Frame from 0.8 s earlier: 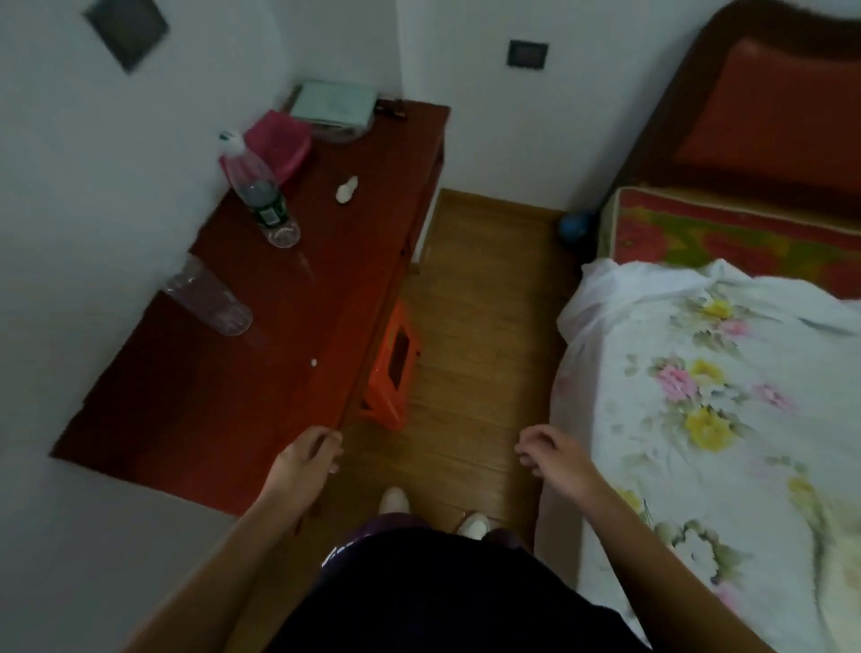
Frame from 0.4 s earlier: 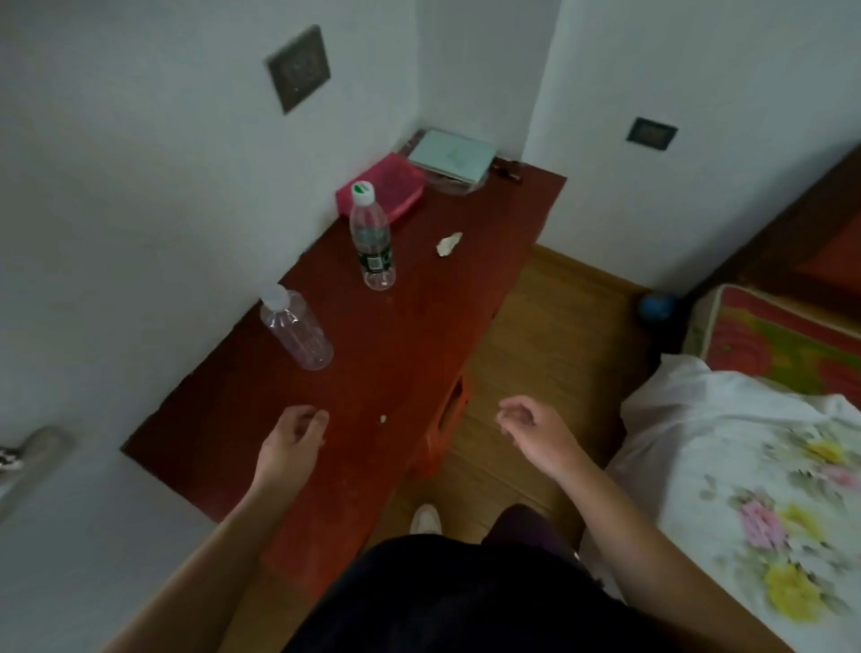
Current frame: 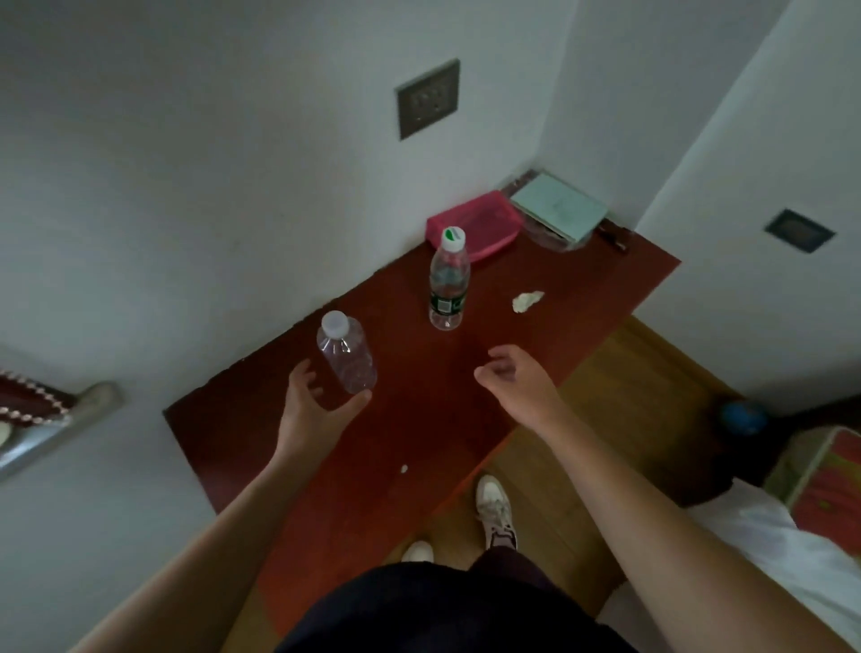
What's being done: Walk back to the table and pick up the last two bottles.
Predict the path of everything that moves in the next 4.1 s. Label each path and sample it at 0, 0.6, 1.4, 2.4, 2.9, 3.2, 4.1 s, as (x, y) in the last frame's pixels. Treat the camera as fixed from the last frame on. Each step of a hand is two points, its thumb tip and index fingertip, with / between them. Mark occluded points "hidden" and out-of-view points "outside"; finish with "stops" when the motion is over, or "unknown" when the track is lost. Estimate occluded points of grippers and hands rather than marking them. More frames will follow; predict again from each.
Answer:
clear plastic bottle with white cap: (347, 353) (346, 365) outside outside hidden hidden hidden
plastic bottle with green label: (449, 280) (449, 280) (293, 478) outside outside hidden hidden
left hand: (370, 394)/(309, 360) (383, 354)/(349, 357) outside outside unknown
right hand: (475, 366)/(485, 353) (467, 310)/(481, 274) (306, 523)/(284, 476) outside unknown

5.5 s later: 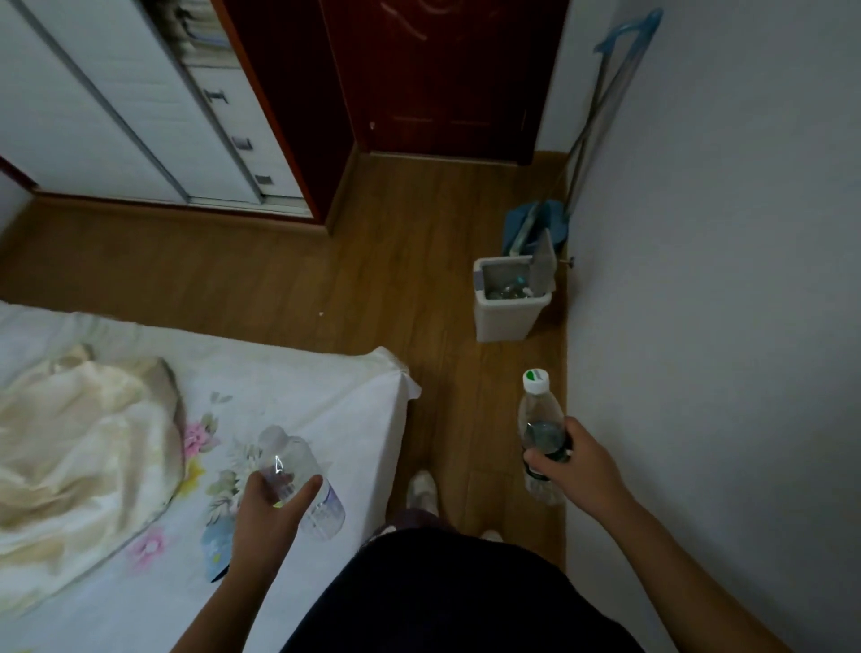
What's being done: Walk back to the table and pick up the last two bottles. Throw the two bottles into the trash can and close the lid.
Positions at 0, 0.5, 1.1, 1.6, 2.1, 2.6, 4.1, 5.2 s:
clear plastic bottle with white cap: (301, 482) (338, 260) (369, 128) (429, 61) (497, 83) (506, 200) (519, 231) hidden
plastic bottle with green label: (542, 438) (527, 305) (514, 172) (522, 120) (508, 163) (506, 252) (518, 241) hidden
gray trash can lid: (542, 264) (542, 264) (542, 264) (542, 264) (542, 264) (542, 264) (542, 264) (512, 291)
left hand: (320, 480)/(293, 475) (354, 274)/(333, 270) (382, 143)/(365, 145) (437, 81)/(431, 83) (497, 99)/(509, 98) (501, 213)/(513, 209) (490, 221)/(486, 226) (445, 218)/(441, 223)
right hand: (523, 455)/(540, 431) (509, 317)/(527, 307) (501, 183)/(516, 176) (506, 124)/(526, 126) (495, 154)/(507, 170) (496, 238)/(505, 255) (528, 239)/(535, 243) (459, 267)/(488, 273)

